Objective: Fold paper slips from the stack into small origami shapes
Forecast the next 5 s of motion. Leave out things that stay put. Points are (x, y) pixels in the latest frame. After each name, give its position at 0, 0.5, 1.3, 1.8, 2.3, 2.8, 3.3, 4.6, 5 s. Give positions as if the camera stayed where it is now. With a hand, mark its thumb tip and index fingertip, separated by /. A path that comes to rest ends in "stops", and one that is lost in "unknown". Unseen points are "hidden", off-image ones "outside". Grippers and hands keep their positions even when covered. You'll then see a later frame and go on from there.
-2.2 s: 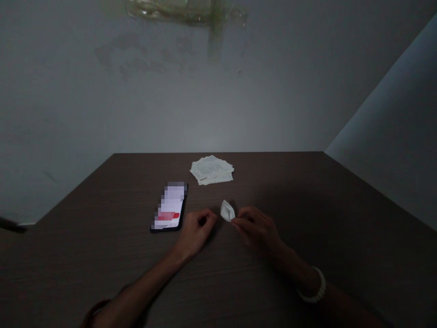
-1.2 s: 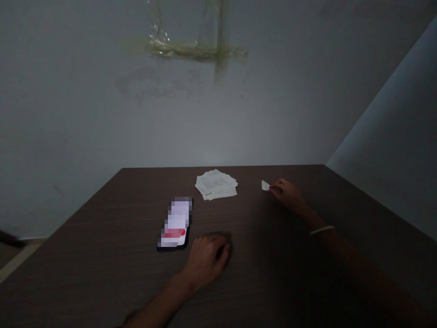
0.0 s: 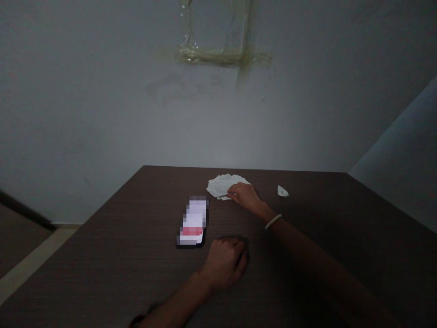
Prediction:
printed white paper slip: hidden hidden (226, 197) (256, 250) (254, 245) (255, 246) (256, 248) (257, 242) (267, 268)
left hand: (244, 254)/(243, 258) (245, 254)/(243, 258) (244, 254)/(243, 257) (244, 249)/(241, 238) (237, 242)/(241, 236) (242, 251)/(244, 225) (245, 260)/(250, 246) (247, 236)/(245, 237) (255, 246)/(252, 248)
right hand: (229, 195)/(229, 194) (230, 193)/(231, 194) (238, 200)/(234, 201) (260, 247)/(258, 243) (267, 248)/(262, 232) (269, 245)/(262, 229) (269, 247)/(265, 239) (259, 245)/(257, 244) (258, 249)/(254, 247)

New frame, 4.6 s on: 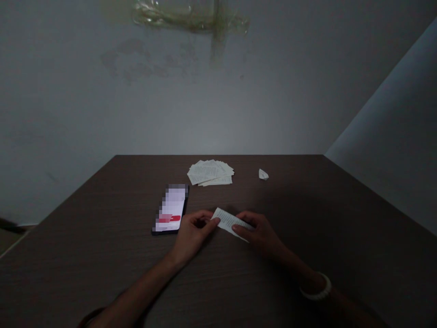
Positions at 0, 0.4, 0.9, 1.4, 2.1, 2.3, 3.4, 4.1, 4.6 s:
printed white paper slip: (232, 224) (239, 248) (236, 248) (238, 250) (238, 252) (239, 253) (242, 257) (237, 249) (233, 245)
left hand: (221, 219)/(220, 221) (228, 229)/(227, 231) (227, 228)/(225, 234) (228, 231)/(227, 239) (228, 231)/(228, 239) (228, 232)/(229, 240) (227, 229)/(227, 236) (226, 225)/(224, 230) (227, 228)/(224, 238)

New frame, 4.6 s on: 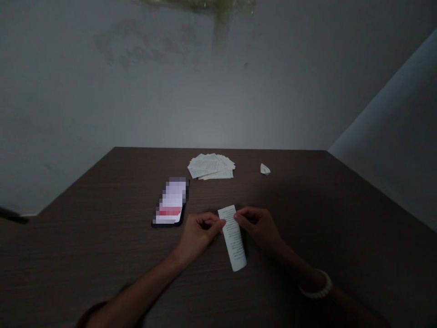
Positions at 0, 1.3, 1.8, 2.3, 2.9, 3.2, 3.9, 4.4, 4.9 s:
printed white paper slip: (233, 238) (231, 230) (230, 226) (227, 218) (227, 213) (227, 214) (227, 207) stops

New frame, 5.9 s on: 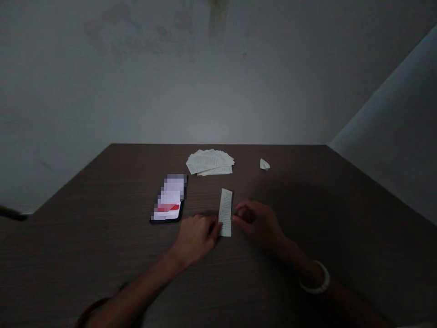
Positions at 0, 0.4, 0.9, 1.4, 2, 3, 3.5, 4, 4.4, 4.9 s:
left hand: (220, 223)/(215, 233) (217, 221)/(215, 222) (215, 222)/(226, 222) (214, 222)/(225, 222) (211, 222)/(224, 222) (212, 224)/(223, 223) (209, 221)/(223, 223) (216, 219)/(220, 217) (216, 219)/(220, 222) (217, 218)/(219, 220)
right hand: (233, 219)/(235, 214) (234, 228)/(229, 226) (238, 233)/(225, 230) (244, 234)/(222, 233) (240, 231)/(224, 227) (250, 209)/(242, 203) (245, 213)/(238, 208) (241, 218)/(235, 212) (238, 228)/(226, 220) (237, 230)/(221, 221)

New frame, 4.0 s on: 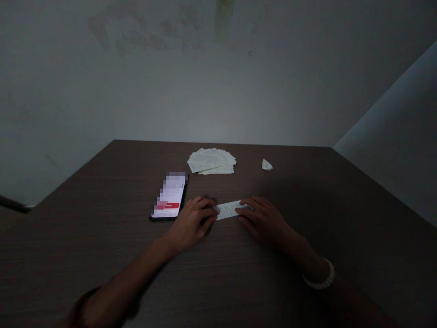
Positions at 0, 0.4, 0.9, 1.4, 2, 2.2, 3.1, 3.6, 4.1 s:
printed white paper slip: (228, 210) (230, 209) (231, 209) (232, 209) (232, 213) (232, 212) (231, 212) (232, 216) (232, 219)
right hand: (242, 219)/(236, 212) (238, 229)/(226, 220) (237, 231)/(221, 221) (261, 216)/(254, 215) (246, 219)/(244, 203) (247, 219)/(245, 205) (255, 220)/(247, 217) (248, 218)/(248, 217) (249, 217)/(244, 206)

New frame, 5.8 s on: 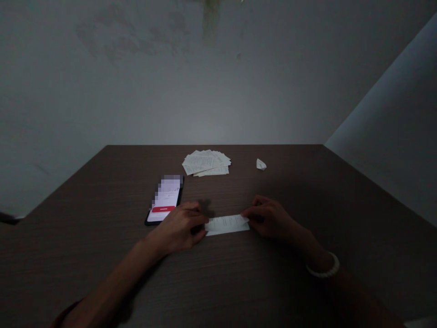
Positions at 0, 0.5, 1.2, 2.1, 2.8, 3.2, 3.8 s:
printed white paper slip: (227, 224) (227, 224) (226, 224) (227, 226) (227, 225) (228, 211) (224, 211)
left hand: (206, 230)/(211, 225) (212, 228)/(212, 224) (211, 220)/(215, 220) (213, 224)/(216, 215) (214, 223)/(215, 209) (215, 213)/(214, 206) (220, 218)/(220, 220)
right hand: (251, 220)/(242, 216) (244, 223)/(241, 213) (240, 230)/(223, 216) (251, 226)/(250, 231) (231, 227)/(233, 223) (233, 211)/(238, 213) (230, 213)/(233, 216)

